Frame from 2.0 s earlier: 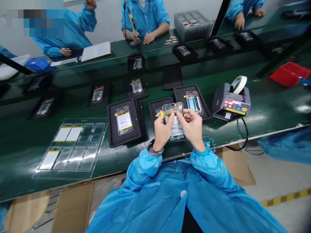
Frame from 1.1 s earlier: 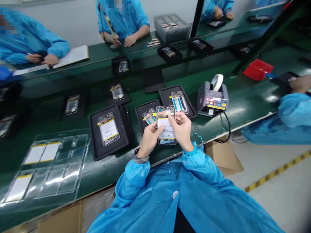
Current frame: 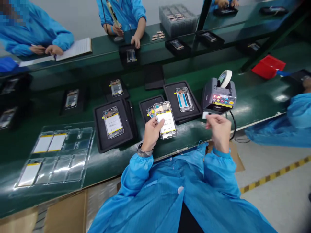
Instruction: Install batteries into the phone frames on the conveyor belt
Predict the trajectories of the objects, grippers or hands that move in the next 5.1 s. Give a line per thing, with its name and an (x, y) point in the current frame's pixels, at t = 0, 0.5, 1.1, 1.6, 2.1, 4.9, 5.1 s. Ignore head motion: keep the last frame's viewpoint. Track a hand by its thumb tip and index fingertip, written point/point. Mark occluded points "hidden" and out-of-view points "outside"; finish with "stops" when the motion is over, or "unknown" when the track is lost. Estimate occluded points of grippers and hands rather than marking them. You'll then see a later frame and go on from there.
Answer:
phone frame with battery: (165, 120) (164, 116) (164, 116) (165, 116) (158, 115) (127, 83) (127, 83)
phone frame: (152, 113) (152, 113) (152, 113) (152, 113) hidden (159, 115) (160, 116)
white battery with yellow edges: (29, 174) (29, 174) (29, 174) (29, 174) (29, 174) (7, 175) (38, 165)
left hand: (168, 120)/(165, 116) (167, 116)/(164, 113) (167, 116)/(164, 113) (167, 117)/(165, 112) (160, 115)/(159, 111) (31, 161)/(22, 166) unknown
right hand: (205, 115)/(206, 118) (174, 126)/(175, 130) (173, 126)/(175, 129) (175, 123)/(178, 121) (165, 121)/(169, 125) (163, 110)/(163, 111) (164, 112)/(164, 111)

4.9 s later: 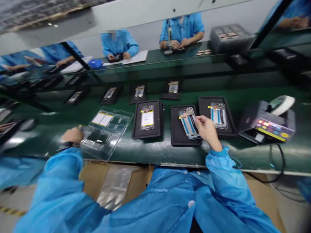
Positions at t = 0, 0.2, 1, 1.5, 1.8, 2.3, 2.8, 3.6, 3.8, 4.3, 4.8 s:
phone frame: (189, 123) (190, 124) (194, 130) (193, 131) (196, 133) (194, 134) (194, 136) (199, 140) (199, 139) (193, 130) (193, 126)
white battery with yellow edges: (79, 130) (111, 131) (195, 134) (193, 133) (195, 136) (194, 138) (194, 140) (201, 141) (200, 140) (194, 132) (194, 128)
right hand: (195, 119)/(193, 120) (196, 121)/(195, 120) (204, 130)/(202, 128) (195, 137)/(199, 128) (201, 131)/(203, 128) (200, 129)/(201, 129) (199, 129)/(201, 132) (268, 139)/(265, 145) (262, 137)/(261, 142) (241, 139)/(241, 141) (204, 139)/(203, 143)

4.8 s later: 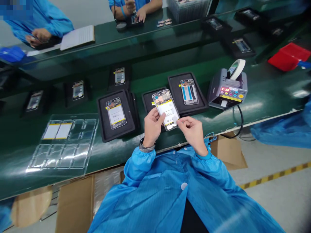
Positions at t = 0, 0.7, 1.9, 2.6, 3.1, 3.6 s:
phone frame: (166, 110) (169, 110) (165, 110) (161, 113) (157, 111) (155, 111)
white battery with yellow edges: (167, 112) (170, 112) (166, 112) (162, 115) (158, 113) (155, 113)
left hand: (168, 113)/(164, 108) (169, 114)/(165, 107) (152, 119)/(149, 116) (160, 118)/(158, 122) (154, 112)/(153, 113) (145, 117)/(144, 114)
right hand: (177, 120)/(178, 123) (175, 121)/(180, 118) (167, 118)/(170, 119) (164, 122)/(167, 124) (172, 121)/(171, 123) (179, 121)/(178, 124)

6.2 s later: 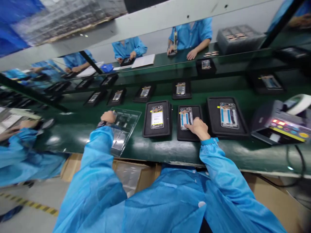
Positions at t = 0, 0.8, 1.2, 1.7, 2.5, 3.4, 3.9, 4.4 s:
phone frame: (186, 118) (197, 125) (201, 124) (200, 126) (199, 128) (203, 131) (203, 134) (205, 135)
white battery with yellow edges: (113, 116) (194, 125) (202, 127) (202, 128) (200, 130) (203, 133) (204, 137) (206, 139)
left hand: (119, 116)/(117, 116) (195, 124)/(188, 122) (197, 124)/(191, 127) (199, 125)/(193, 127) (195, 124)/(194, 126) (200, 133)/(197, 131) (206, 127)/(204, 128) (208, 129)/(205, 129)
right hand: (187, 125)/(195, 123) (202, 128)/(200, 130) (208, 130)/(204, 130) (203, 135)/(202, 130) (201, 140)/(203, 131) (207, 128)/(207, 124) (209, 129)/(208, 132) (210, 129)/(209, 133)

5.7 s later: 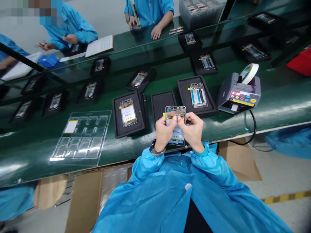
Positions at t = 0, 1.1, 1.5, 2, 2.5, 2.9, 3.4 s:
phone frame: (175, 126) (174, 122) (175, 113) (175, 111) (173, 111) (174, 114) (171, 111)
white battery with yellow edges: (176, 131) (174, 124) (176, 115) (175, 114) (174, 114) (174, 116) (172, 113)
left hand: (179, 116)/(176, 119) (172, 111)/(175, 114) (177, 114)/(174, 109) (179, 112)/(173, 108) (178, 112)/(172, 108) (176, 114)/(172, 108) (174, 112)/(171, 107)
right hand: (179, 116)/(183, 123) (234, 109)/(234, 111) (198, 120)/(198, 123) (184, 121)/(186, 126) (184, 122)/(189, 123) (180, 119)/(182, 125) (174, 118)/(177, 121)

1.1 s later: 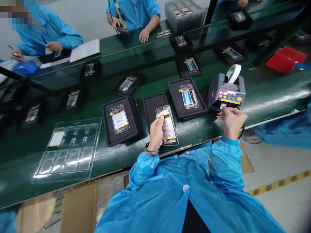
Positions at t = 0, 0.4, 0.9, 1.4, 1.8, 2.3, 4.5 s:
phone frame: (167, 126) (168, 117) (165, 115) (164, 115) (164, 119) (163, 116) (97, 63)
white battery with yellow edges: (168, 127) (169, 118) (166, 118) (165, 118) (165, 120) (164, 118) (97, 65)
white battery with yellow edges: (57, 138) (57, 138) (57, 138) (57, 138) (57, 138) (57, 138) (36, 133)
left hand: (164, 115)/(167, 117) (169, 117)/(166, 113) (171, 115)/(165, 111) (170, 115)/(164, 111) (168, 118)/(164, 111) (166, 115)/(163, 110) (62, 132)/(55, 137)
right hand: (223, 108)/(223, 109) (190, 122)/(191, 124) (177, 124)/(179, 128) (177, 125)/(182, 125) (172, 122)/(175, 127) (166, 121)/(170, 124) (153, 129)/(156, 133)

